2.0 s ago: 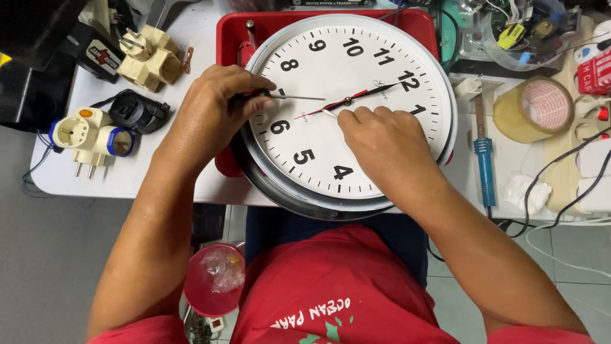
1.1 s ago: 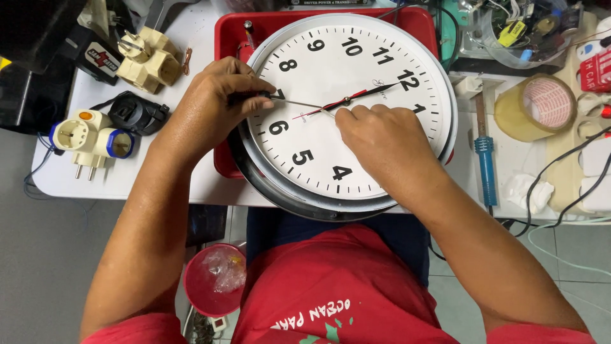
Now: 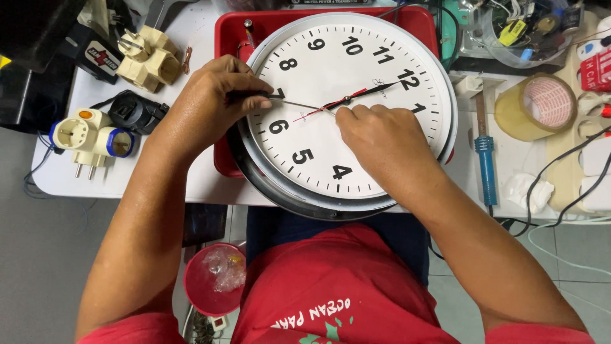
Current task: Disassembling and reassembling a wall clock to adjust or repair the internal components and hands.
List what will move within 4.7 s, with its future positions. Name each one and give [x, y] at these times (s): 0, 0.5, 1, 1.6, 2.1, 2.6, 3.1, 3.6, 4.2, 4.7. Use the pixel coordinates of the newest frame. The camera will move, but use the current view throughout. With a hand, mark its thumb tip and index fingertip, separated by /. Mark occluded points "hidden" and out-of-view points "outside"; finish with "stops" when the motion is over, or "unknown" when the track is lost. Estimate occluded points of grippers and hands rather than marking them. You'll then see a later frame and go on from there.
red and black screwdriver: [273, 97] [218, 66] [192, 115] [195, 119] stops
left hand: [269, 105]/[272, 87] [219, 70]/[224, 61] [194, 123]/[183, 115] [311, 137]/[315, 97] [313, 141]/[319, 108] [311, 142]/[319, 111] [311, 142]/[318, 112] [312, 141]/[318, 113] [310, 141]/[317, 113] [310, 142]/[318, 105]
right hand: [370, 126]/[359, 137] [370, 126]/[361, 137] [360, 131]/[356, 130] [350, 126]/[348, 120] stops

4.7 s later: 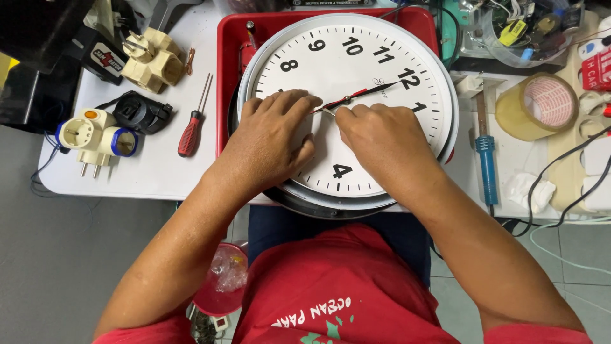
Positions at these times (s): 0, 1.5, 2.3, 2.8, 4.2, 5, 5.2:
white wall clock body with dial: [347, 105] [347, 105] [347, 105] [348, 107] [361, 111] [356, 102] [349, 114]
metal tweezers: [330, 112] [389, 99] [415, 87] [460, 127] [454, 166] [476, 162] [443, 179]
left hand: [309, 140]/[316, 104] [293, 146]/[299, 110] [295, 148]/[295, 129] [278, 144]/[258, 108] [253, 125]/[260, 98] [230, 110]/[251, 94] [247, 125]/[254, 105]
right hand: [346, 126]/[348, 122] [412, 111]/[405, 111] [438, 102]/[437, 108] [462, 134]/[441, 110] [443, 173]/[440, 148] [438, 156]/[448, 124] [422, 188]/[424, 162]

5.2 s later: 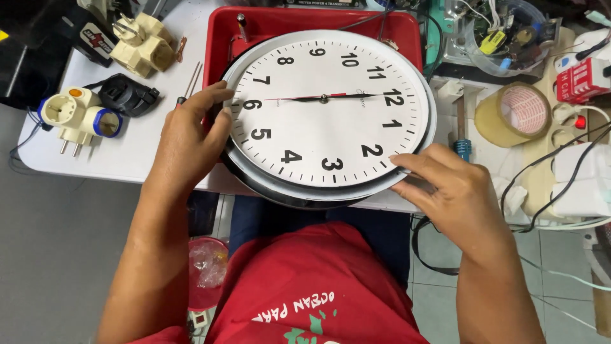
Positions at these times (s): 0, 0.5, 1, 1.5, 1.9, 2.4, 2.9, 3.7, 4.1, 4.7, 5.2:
metal tweezers: [412, 176] [427, 162] [361, 73] [352, 82] [351, 79] [351, 77] [351, 78] [354, 73] [352, 77] [350, 73] [361, 67]
left hand: [225, 112]/[235, 93] [280, 98]/[281, 80] [313, 97]/[320, 92] [321, 93]/[325, 93] [321, 92]/[324, 94] [321, 92]/[323, 94] [318, 93]/[323, 97] [320, 92]/[323, 96] [320, 91]/[323, 95] [319, 92]/[323, 96] [326, 86]/[323, 89]
right hand: [393, 184]/[395, 158] [407, 175]/[399, 148] [358, 80]/[357, 82] [353, 93]/[347, 93] [352, 91]/[351, 93] [350, 92]/[350, 95] [350, 91]/[351, 94] [352, 83]/[347, 86] [351, 93]/[343, 93] [350, 87]/[348, 92] [364, 76]/[349, 77]

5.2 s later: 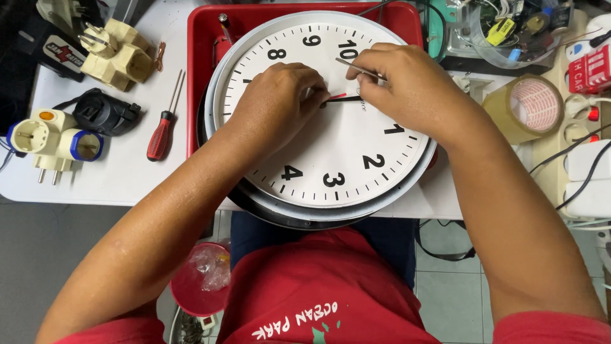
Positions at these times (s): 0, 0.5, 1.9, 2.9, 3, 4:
white wall clock body with dial: [323, 109] [323, 109] [323, 111] [333, 88] [333, 87] [325, 120]
metal tweezers: [362, 70] [374, 76] [457, 143] [494, 108] [495, 107] [468, 151]
left hand: [324, 92]/[321, 95] [281, 71]/[289, 66] [213, 171]/[202, 151] [218, 161]/[193, 109] [220, 160]/[193, 106] [220, 188]/[220, 164]
right hand: [366, 80]/[349, 81] [380, 87]/[364, 86] [451, 150]/[436, 106] [463, 103]/[460, 83] [463, 100]/[462, 79] [437, 151]/[435, 127]

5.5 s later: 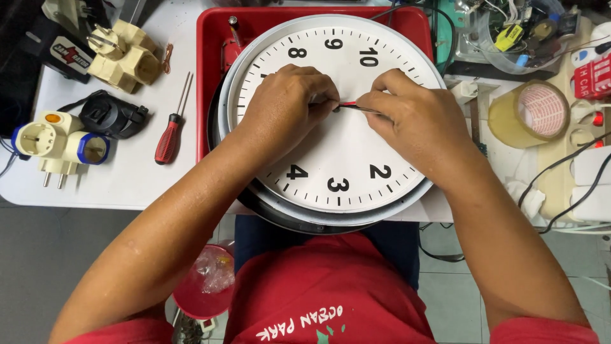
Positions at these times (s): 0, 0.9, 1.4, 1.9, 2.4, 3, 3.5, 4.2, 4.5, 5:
white wall clock body with dial: [336, 115] [336, 115] [336, 115] [336, 115] [336, 115] [336, 115] [338, 117] [365, 95] [369, 103] [373, 105]
metal tweezers: [363, 109] [378, 93] [386, 110] [361, 100] [367, 103] [474, 146] [415, 220] hidden hidden hidden
left hand: [330, 101]/[334, 104] [327, 102]/[333, 105] [262, 83]/[272, 76] [245, 135]/[238, 115] [256, 116]/[264, 88] [197, 142]/[215, 104] [246, 192]/[237, 159] [269, 217]/[237, 163] [281, 221]/[252, 161] [288, 229]/[262, 170]
right hand: [372, 111]/[360, 105] [399, 95]/[398, 93] [403, 113]/[396, 105] [384, 110]/[360, 92] [390, 113]/[368, 96] [463, 146]/[442, 121] [402, 214]/[402, 190] [485, 159]/[479, 129] [483, 156]/[476, 126] [494, 156]/[484, 125]

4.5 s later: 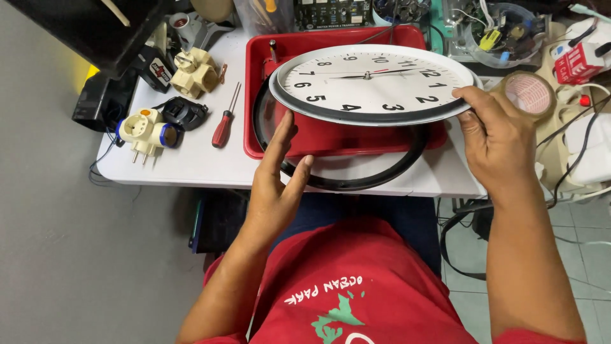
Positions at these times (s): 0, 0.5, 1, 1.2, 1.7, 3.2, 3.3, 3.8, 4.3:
white wall clock body with dial: [374, 81] [377, 82] [374, 100] [367, 106] [276, 99] [482, 121] [482, 123] [486, 114] [493, 106]
left hand: [309, 159]/[289, 115] [314, 162]/[296, 118] [299, 114]/[312, 117] [314, 127]/[314, 126] [238, 175]/[244, 162] [361, 212]/[344, 202] [336, 198]/[317, 175] [301, 158]/[318, 141] [299, 159]/[318, 141]
right hand: [464, 109]/[457, 89] [473, 109]/[465, 89] [458, 145]/[453, 123] [453, 155]/[446, 132] [480, 119]/[475, 114] [594, 138]/[571, 118] [588, 139]/[583, 112] [581, 140]/[599, 98] [589, 135]/[606, 96]

